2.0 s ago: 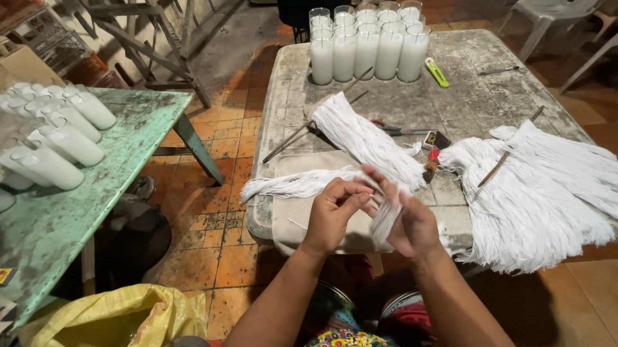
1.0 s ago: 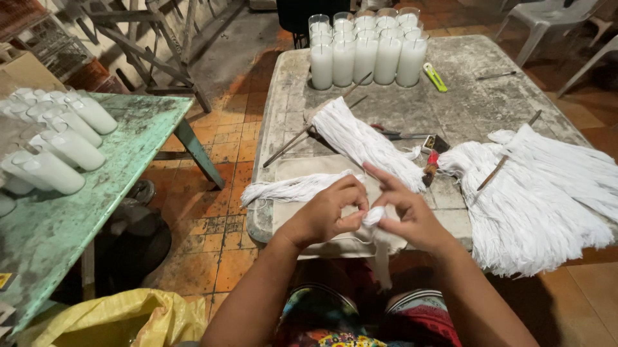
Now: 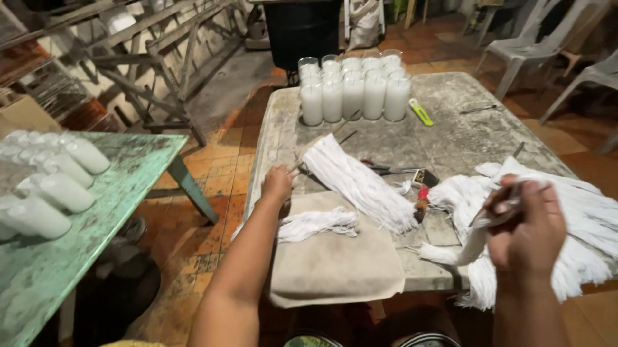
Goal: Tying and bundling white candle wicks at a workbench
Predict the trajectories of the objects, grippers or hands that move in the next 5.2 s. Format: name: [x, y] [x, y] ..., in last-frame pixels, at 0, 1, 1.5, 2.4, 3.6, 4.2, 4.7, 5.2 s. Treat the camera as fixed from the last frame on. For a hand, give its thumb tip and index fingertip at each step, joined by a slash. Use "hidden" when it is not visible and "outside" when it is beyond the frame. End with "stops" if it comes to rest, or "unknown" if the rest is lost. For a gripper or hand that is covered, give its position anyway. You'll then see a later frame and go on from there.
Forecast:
small looped bundle of white wicks: [478, 234] [452, 231] [457, 227] [424, 202] hidden hidden hidden hidden
thin rod hung with white wicks: [351, 180] [369, 209] [370, 209] [383, 207] [388, 172] [377, 173] [377, 173] [430, 168]
left hand: [292, 175]/[289, 170] [307, 224]/[311, 221] [310, 225]/[314, 220] [340, 217]/[345, 213] [360, 127]/[353, 129] [363, 147]/[357, 146] [350, 140]/[343, 149] [408, 131]/[401, 130]
right hand: [528, 182]/[526, 186] [477, 190]/[477, 184] [459, 195]/[471, 184] [411, 206]/[443, 196] [405, 168]/[451, 131] [386, 162]/[391, 156] [556, 201]/[547, 207] [427, 247]/[399, 205]

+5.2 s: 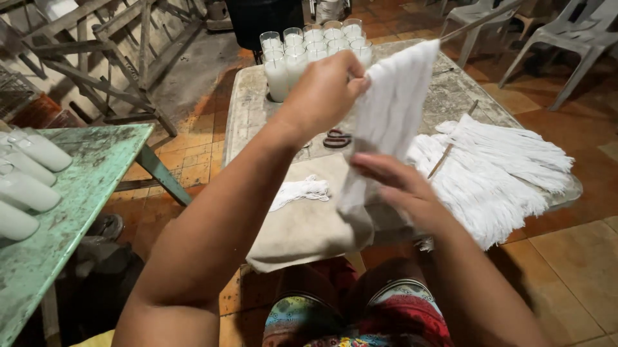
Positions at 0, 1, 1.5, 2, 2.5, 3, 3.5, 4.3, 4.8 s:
thin rod hung with white wicks: [388, 116] [371, 98] [326, 135] [319, 141] stops
single white wick strand: hidden hidden hidden hidden hidden [344, 186] [337, 197] [326, 213] [332, 213]
left hand: [364, 80]/[358, 80] [300, 108]/[310, 85] [261, 146]/[265, 136] [281, 167]/[285, 158] [307, 182]/[309, 177] [304, 191]/[305, 191] [338, 188]/[340, 178] [245, 219]/[246, 216] [257, 221]/[257, 220]
right hand: [388, 184]/[363, 154] [382, 134]/[374, 134] [377, 136]/[368, 137] [353, 151]/[368, 137] [327, 186]/[330, 181] [380, 169]/[378, 165] [396, 199]/[392, 196] [401, 184]/[402, 186] [417, 184]/[418, 186]

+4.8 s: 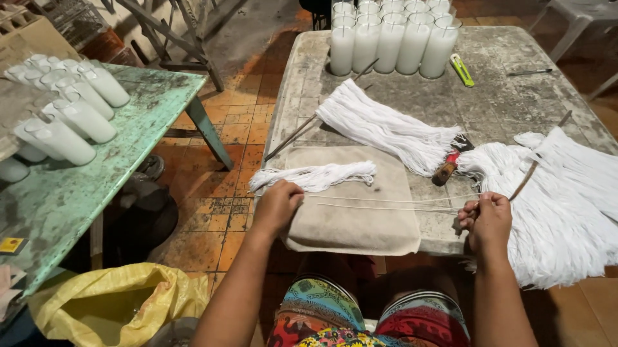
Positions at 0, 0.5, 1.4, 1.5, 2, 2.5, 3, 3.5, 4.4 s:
single white wick strand: [381, 204] [385, 202] [387, 208] [357, 212] [376, 209] [373, 225] [378, 209] [380, 214] [377, 216]
left hand: [302, 196]/[302, 194] [319, 203]/[318, 204] [295, 200]/[289, 199] [325, 197]/[326, 194] [378, 213]/[375, 213] [383, 224]/[385, 221] [375, 205]/[373, 202] [378, 219]/[376, 215] [377, 216]/[376, 215]
right hand: [485, 194]/[486, 196] [478, 193]/[479, 196] [453, 191]/[483, 177] [405, 201]/[428, 176] [386, 212]/[409, 186] [373, 220]/[364, 208] [379, 213]/[394, 206] [384, 213]/[389, 208] [394, 215]/[384, 217]

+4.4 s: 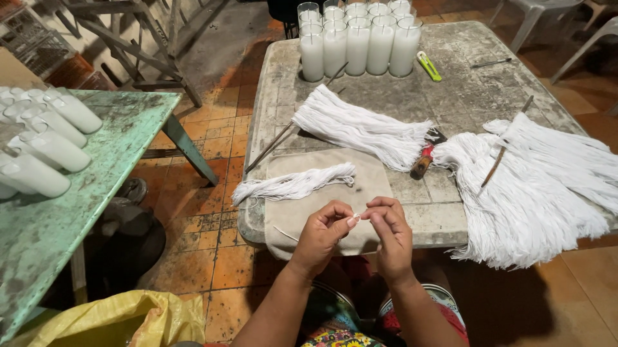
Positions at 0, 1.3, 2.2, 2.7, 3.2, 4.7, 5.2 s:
single white wick strand: [355, 217] [345, 221] [407, 206] [430, 200] [434, 200] [430, 196] hidden
left hand: [356, 218]/[354, 216] [345, 209]/[348, 211] [309, 238]/[316, 207] unknown
right hand: [372, 214]/[362, 218] [347, 230]/[349, 240] [591, 163]/[568, 189] [360, 161]/[361, 155] [359, 164]/[359, 161] [338, 168]/[340, 166] [602, 100]/[592, 111]

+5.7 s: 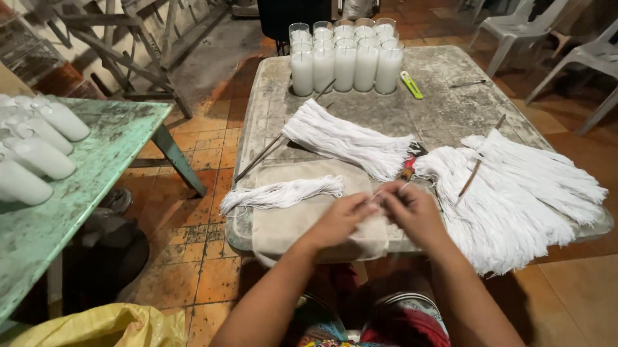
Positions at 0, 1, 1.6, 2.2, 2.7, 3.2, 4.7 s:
single white wick strand: [379, 197] [340, 223] [349, 225] [341, 222] [354, 208] [340, 220] [353, 226]
left hand: [379, 210]/[381, 209] [269, 232]/[269, 228] [294, 228]/[291, 226] [276, 232]/[272, 230] [263, 227]/[263, 227] [250, 225]/[260, 208] [348, 229]/[347, 225]
right hand: [381, 194]/[377, 193] [423, 188]/[422, 189] [421, 188]/[421, 190] [398, 194]/[399, 197] [439, 197]/[442, 182] [387, 202]/[400, 184] [357, 221]/[353, 223]

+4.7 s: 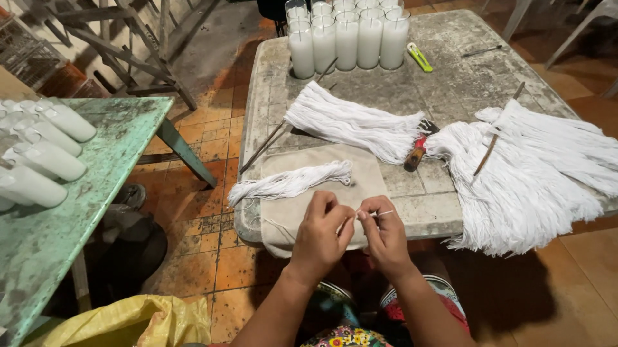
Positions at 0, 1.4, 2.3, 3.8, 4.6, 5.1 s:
single white wick strand: [358, 215] [386, 216] [352, 216] [315, 223] [305, 237] [320, 245]
left hand: [353, 218]/[353, 215] [344, 223]/[345, 220] [343, 213]/[342, 210] [292, 221]/[296, 215] [283, 238]/[282, 234] [310, 249]/[313, 237]
right hand: [363, 209]/[359, 211] [455, 188]/[456, 162] [356, 219]/[355, 216] [338, 228]/[338, 229] [326, 244]/[323, 243] [328, 252]/[321, 230]

